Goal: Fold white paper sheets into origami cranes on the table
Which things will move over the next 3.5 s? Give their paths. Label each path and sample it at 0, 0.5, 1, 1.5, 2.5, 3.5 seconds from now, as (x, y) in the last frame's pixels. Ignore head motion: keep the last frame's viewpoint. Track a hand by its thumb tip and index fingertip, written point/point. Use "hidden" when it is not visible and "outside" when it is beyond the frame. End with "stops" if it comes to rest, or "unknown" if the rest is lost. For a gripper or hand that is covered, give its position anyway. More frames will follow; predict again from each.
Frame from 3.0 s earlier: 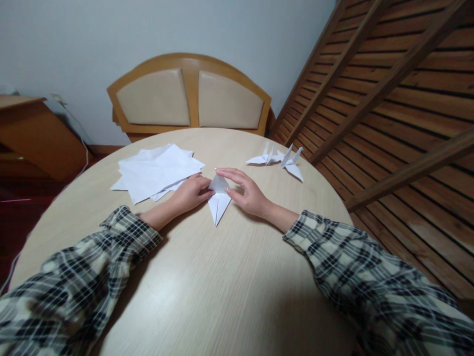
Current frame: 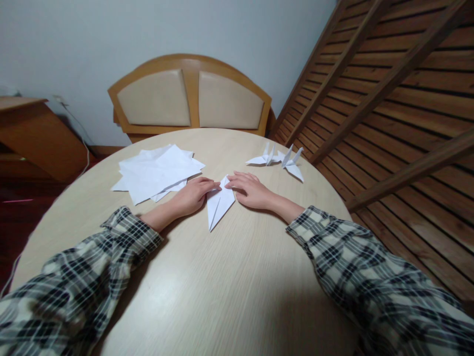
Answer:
left hand: (212, 189)/(222, 188) (211, 194)/(223, 191) (221, 203)/(222, 194) (221, 200)/(226, 197) (219, 202)/(224, 198) (216, 205)/(226, 201)
right hand: (237, 194)/(225, 188) (234, 201)/(227, 197) (231, 199)/(229, 200) (230, 203)/(229, 206) (228, 200)/(228, 203) (238, 203)/(232, 210)

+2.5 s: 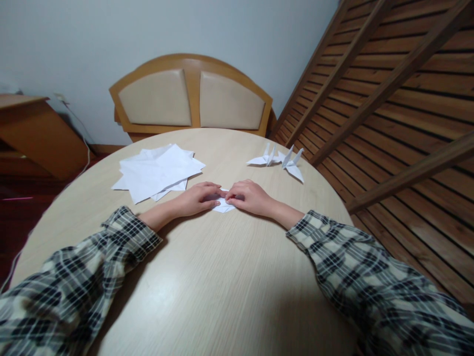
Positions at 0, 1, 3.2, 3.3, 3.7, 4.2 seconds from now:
partly folded white origami paper: (222, 203) (222, 202) (223, 191) stops
right hand: (227, 200)/(227, 203) (237, 203)/(231, 210) (237, 198)/(227, 199) (237, 199)/(227, 198) (231, 201)/(229, 200) (228, 202)/(228, 201)

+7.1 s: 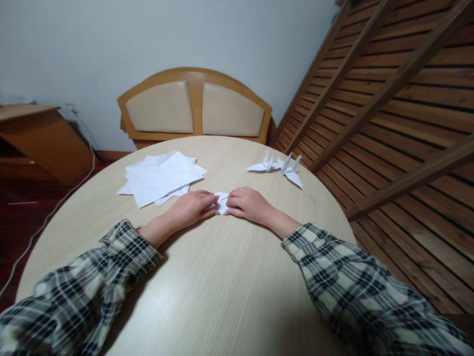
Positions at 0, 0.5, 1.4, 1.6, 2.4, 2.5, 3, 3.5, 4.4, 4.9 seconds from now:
left hand: (217, 211)/(217, 204) (218, 215)/(217, 202) (210, 200)/(213, 199) (216, 200)/(213, 206) (216, 197)/(207, 209) (215, 198)/(205, 207) (210, 201)/(217, 197) (220, 213)/(228, 206) (216, 212)/(218, 205) (216, 212)/(218, 206)
right hand: (224, 212)/(229, 209) (224, 211)/(231, 208) (229, 200)/(226, 196) (229, 195)/(231, 198) (231, 193)/(236, 201) (231, 194)/(237, 201) (235, 193)/(240, 199) (240, 191)/(243, 193) (249, 190)/(248, 186) (235, 199)/(236, 201)

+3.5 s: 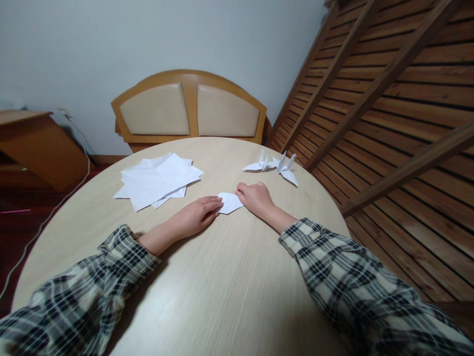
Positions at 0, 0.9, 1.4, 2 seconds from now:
left hand: (218, 214)/(226, 206) (214, 213)/(216, 206) stops
right hand: (237, 191)/(240, 193) (246, 189)/(245, 186) (233, 199)/(234, 201) (229, 200)/(234, 206)

